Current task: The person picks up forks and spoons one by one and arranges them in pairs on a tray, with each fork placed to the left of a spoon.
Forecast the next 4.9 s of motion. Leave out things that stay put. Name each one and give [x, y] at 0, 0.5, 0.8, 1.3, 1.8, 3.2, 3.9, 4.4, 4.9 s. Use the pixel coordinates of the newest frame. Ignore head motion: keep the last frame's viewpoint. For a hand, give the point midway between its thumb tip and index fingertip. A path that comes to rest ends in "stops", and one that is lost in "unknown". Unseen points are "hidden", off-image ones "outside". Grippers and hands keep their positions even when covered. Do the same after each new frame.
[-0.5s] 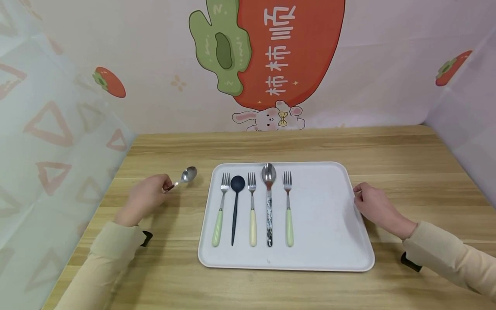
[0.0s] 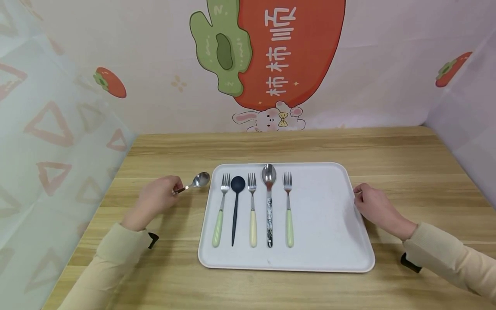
steel spoon with white patterned handle: [180, 191] [195, 193] [204, 195] [217, 196] [230, 203] [277, 205] [304, 207] [310, 206] [310, 209]
left hand: [173, 195] [187, 196] [196, 197] [209, 201] [226, 206] [277, 202] [301, 202] [306, 204] [307, 207]

